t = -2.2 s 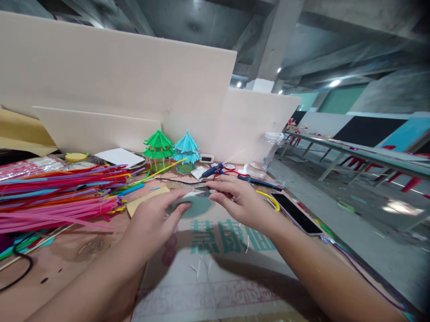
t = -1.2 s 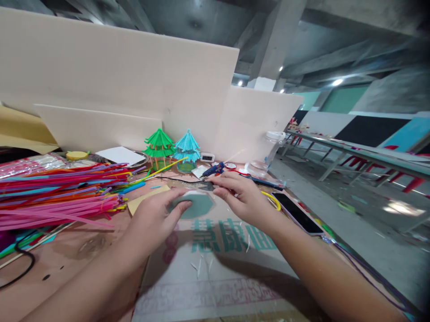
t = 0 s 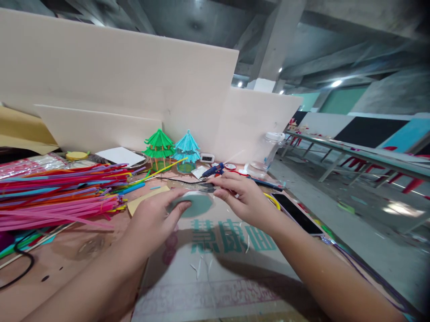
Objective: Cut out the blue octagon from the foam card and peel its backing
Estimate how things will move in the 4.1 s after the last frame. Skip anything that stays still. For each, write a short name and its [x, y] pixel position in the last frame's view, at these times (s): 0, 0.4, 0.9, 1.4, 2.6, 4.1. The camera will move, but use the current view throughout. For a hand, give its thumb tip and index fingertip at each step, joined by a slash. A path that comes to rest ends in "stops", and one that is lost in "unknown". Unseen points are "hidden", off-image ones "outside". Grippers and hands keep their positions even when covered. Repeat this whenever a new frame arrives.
small craft knife: [211, 188] [212, 187] [209, 190] [207, 191] [204, 194] [214, 184]
right hand: [215, 191]/[204, 182] [216, 189]/[206, 182] [213, 194]/[203, 185] [212, 195]/[201, 186] [208, 197]/[198, 190] [217, 185]/[208, 178]

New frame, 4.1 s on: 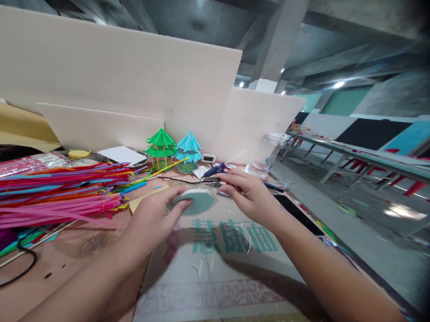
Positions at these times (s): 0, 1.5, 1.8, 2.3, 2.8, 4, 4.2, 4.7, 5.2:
small craft knife: [216, 184] [215, 189] [212, 192] [213, 189] [209, 193] [209, 190] [219, 180] [214, 187] [212, 188]
right hand: [220, 186]/[211, 178] [219, 193]/[208, 182] [217, 195]/[206, 187] [218, 193]/[208, 184] [214, 197]/[204, 189] [213, 192]/[204, 187] [222, 182]/[213, 175] [218, 189]/[208, 182] [218, 190]/[206, 184]

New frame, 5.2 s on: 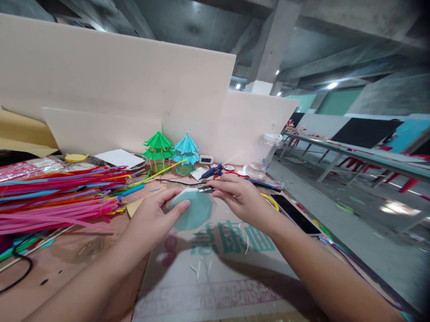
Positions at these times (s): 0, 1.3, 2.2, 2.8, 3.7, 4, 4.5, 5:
blue octagon foam card: [190, 209] [200, 196] [223, 177] [226, 188] [214, 179] [212, 178] [211, 175] [209, 174]
small craft knife: [209, 190] [230, 173] [251, 164] [248, 175] [243, 172] [245, 168] [242, 164] [235, 171]
left hand: [189, 200]/[190, 195] [196, 191]/[186, 184] [206, 151]/[199, 171] [204, 168]/[198, 180] [204, 157]/[210, 176] [210, 176]/[209, 177] [207, 173]/[207, 174] [204, 174]/[207, 173]
right hand: [215, 191]/[203, 185] [224, 177]/[217, 167] [241, 163]/[246, 173] [239, 175]/[242, 181] [231, 171]/[233, 176] [238, 171]/[232, 165] [243, 165]/[236, 159] [237, 170]/[229, 166]

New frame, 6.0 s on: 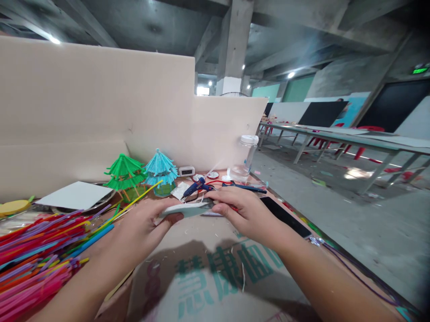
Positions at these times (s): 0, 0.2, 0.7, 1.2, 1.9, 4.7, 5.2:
blue octagon foam card: [186, 210] [185, 210] [187, 213] [187, 212] [188, 214] [207, 207] [199, 217]
small craft knife: [211, 203] [211, 203] [210, 205] [212, 203] [208, 203] [242, 193] [234, 205]
right hand: [212, 206]/[203, 198] [213, 205]/[204, 197] [211, 209]/[201, 201] [213, 206]/[204, 197] [209, 207]/[200, 198] [224, 195]/[232, 204] [219, 208]/[216, 211]

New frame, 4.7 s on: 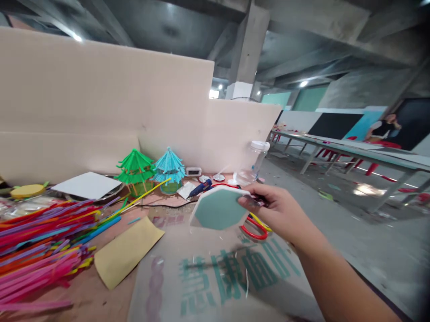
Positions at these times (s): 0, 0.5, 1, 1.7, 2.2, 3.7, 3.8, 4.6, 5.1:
blue octagon foam card: [220, 208] [211, 217] [202, 207] [199, 208] [200, 207] [202, 210] [201, 206] [201, 213] [203, 212]
small craft knife: [257, 199] [247, 209] [231, 196] [222, 206] [221, 203] [229, 198] [226, 200] [218, 209] [236, 196]
right hand: [238, 198]/[244, 208] [231, 210]/[228, 214] [235, 199]/[220, 183] [227, 211]/[213, 199] [227, 207]/[214, 198] [231, 202]/[219, 189] [230, 204]/[218, 190] [225, 213]/[212, 202] [235, 194]/[223, 183]

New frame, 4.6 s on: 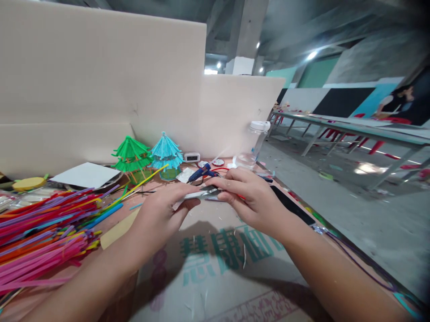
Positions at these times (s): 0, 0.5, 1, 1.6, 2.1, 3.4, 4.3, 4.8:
blue octagon foam card: [196, 195] [198, 194] [196, 188] [195, 186] [199, 191] [200, 189] [194, 186] [194, 186]
small craft knife: [212, 190] [231, 176] [230, 177] [224, 176] [240, 188] [244, 198] [227, 173] [225, 176]
left hand: [194, 200]/[203, 193] [197, 191]/[195, 185] [193, 184]/[188, 182] [187, 189]/[186, 185] [190, 195]/[196, 188] [191, 195]/[194, 188] [188, 186]/[184, 183] [190, 186]/[185, 184]
right hand: [218, 193]/[206, 183] [229, 174]/[218, 164] [232, 172]/[219, 164] [229, 178]/[215, 169] [227, 188]/[215, 176] [226, 185]/[225, 193] [234, 177]/[218, 166] [230, 180]/[217, 168]

